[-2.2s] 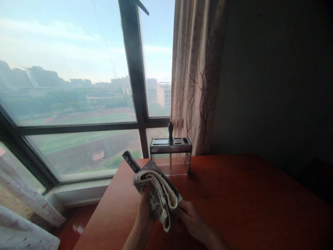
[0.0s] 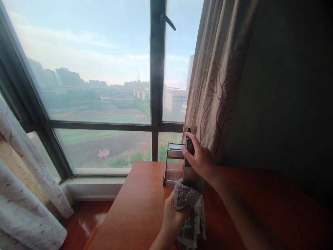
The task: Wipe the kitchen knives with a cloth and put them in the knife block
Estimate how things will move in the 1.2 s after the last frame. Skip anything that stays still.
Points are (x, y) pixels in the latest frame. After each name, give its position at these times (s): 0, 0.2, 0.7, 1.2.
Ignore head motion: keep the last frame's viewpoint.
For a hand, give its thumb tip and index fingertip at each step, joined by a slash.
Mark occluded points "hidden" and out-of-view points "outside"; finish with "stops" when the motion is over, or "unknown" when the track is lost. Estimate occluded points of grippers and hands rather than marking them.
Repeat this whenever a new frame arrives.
folded gray patterned cloth: (190, 208) (189, 209) (180, 205) (179, 204)
cleaver with black handle: (191, 165) (197, 151) (184, 127) (179, 132)
left hand: (191, 206)/(188, 192) (190, 201)/(187, 191) (175, 187)/(175, 186) (173, 185)/(174, 184)
right hand: (184, 147)/(185, 133) (195, 118)/(200, 105) (176, 100)/(181, 85) (170, 109)/(175, 96)

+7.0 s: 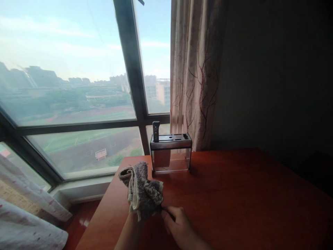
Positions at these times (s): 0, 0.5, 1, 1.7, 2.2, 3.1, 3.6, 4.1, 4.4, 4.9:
folded gray patterned cloth: hidden (139, 184) (148, 187) (161, 191) (161, 190) (159, 190) (146, 185) (162, 193) (160, 192) (149, 187)
honing steel with black handle: (160, 208) (158, 195) (171, 184) (163, 180) (162, 182) (162, 183) (165, 184) (166, 184) (164, 183) (165, 181)
right hand: (162, 210)/(160, 222) (172, 202)/(169, 205) (181, 193)/(177, 192) (178, 200)/(173, 188) (180, 190)/(175, 197) (182, 187)/(179, 202) (185, 191)/(181, 186) (181, 197)/(175, 193) (179, 199)/(175, 192) (187, 188)/(184, 184)

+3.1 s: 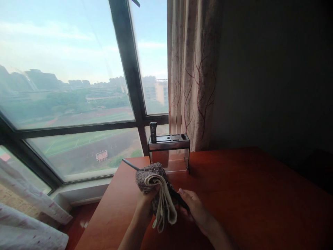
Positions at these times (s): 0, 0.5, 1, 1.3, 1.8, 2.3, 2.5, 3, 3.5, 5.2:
folded gray patterned cloth: (158, 192) (145, 187) (161, 194) (159, 193) (147, 188) (159, 192) (162, 193) (147, 188) stops
left hand: (161, 187)/(156, 179) (141, 177)/(141, 174) (160, 183)/(160, 179) (159, 183)/(159, 179) (144, 178)/(144, 176) (160, 184)/(158, 180) (163, 187)/(159, 180) (145, 179)/(145, 177) stops
right hand: (180, 189)/(177, 203) (183, 193)/(179, 187) (179, 199)/(173, 194) (177, 201)/(173, 193) (185, 189)/(182, 185) (181, 194)/(178, 190) (183, 193)/(177, 190) (182, 196)/(178, 189) (193, 184)/(186, 186) (180, 200)/(175, 191)

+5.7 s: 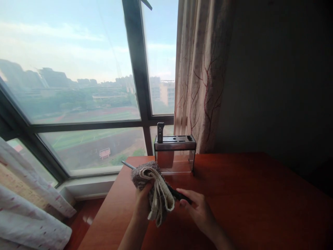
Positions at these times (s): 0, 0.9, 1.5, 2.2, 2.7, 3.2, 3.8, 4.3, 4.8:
folded gray patterned cloth: (154, 189) (139, 183) (152, 195) (147, 189) (144, 188) (143, 186) (142, 186) (155, 188) (150, 186)
honing steel with black handle: (161, 184) (174, 182) (187, 183) (180, 181) (179, 182) (175, 179) (177, 182) (171, 180) (169, 183)
left hand: (155, 180)/(153, 178) (141, 178)/(137, 173) (150, 186)/(148, 182) (143, 176)/(142, 175) (142, 177)/(140, 175) (139, 176)/(138, 174) (135, 178)/(138, 176) (148, 180)/(152, 179) (146, 177)/(147, 175)
right hand: (182, 201)/(176, 192) (208, 180)/(201, 183) (223, 176)/(217, 177) (208, 186)/(209, 182) (210, 179)/(210, 192) (203, 185)/(202, 178) (208, 179)/(203, 184) (202, 182)/(194, 183) (191, 194)/(187, 188)

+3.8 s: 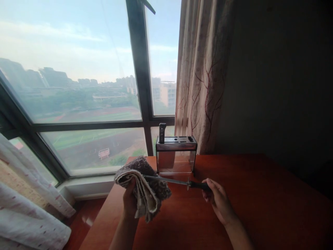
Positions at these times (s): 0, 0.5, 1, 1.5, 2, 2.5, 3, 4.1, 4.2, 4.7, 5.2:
folded gray patterned cloth: (144, 185) (156, 188) (151, 185) (149, 187) (152, 187) (164, 191) (168, 195) (158, 190) (163, 192) (165, 192) (151, 186)
honing steel with black handle: (177, 182) (172, 180) (170, 183) (168, 183) (169, 182) (166, 183) (168, 182) (171, 185) (167, 183) (166, 182) (168, 180)
left hand: (137, 178)/(140, 176) (150, 179)/(153, 179) (148, 177)/(148, 175) (146, 177)/(146, 175) (149, 176)/(148, 175) (163, 181)/(160, 179) (168, 184)/(165, 178) (154, 178)/(157, 178) (160, 180)/(162, 179) (162, 180)/(161, 178) (147, 176)/(147, 174)
right hand: (208, 180)/(203, 184) (202, 183)/(195, 183) (191, 194)/(188, 188) (193, 192)/(188, 187) (192, 193)/(190, 187) (190, 192)/(187, 188) (190, 193)/(187, 189) (199, 184)/(196, 199) (195, 186)/(192, 196) (190, 193)/(188, 190) (196, 189)/(194, 184)

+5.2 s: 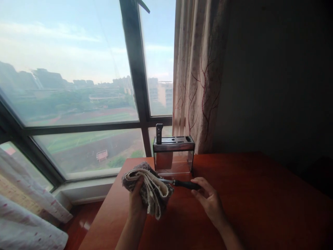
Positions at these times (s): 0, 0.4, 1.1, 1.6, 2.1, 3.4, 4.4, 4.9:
folded gray patterned cloth: (149, 187) (163, 193) (166, 194) (151, 188) (165, 193) (151, 189) hidden hidden
honing steel with black handle: (166, 181) (164, 183) (164, 182) (169, 183) (166, 182) (169, 184) (156, 200) (161, 205)
left hand: (145, 177)/(145, 175) (162, 182)/(159, 178) (163, 182)/(162, 180) (147, 177)/(146, 176) (163, 182)/(161, 179) (149, 179)/(148, 176) unknown
right hand: (195, 190)/(192, 184) (193, 190)/(191, 192) (187, 197)/(185, 189) (202, 184)/(199, 197) (190, 194)/(188, 188) (195, 189)/(193, 189) (178, 210)/(175, 213) (173, 214)/(171, 219)

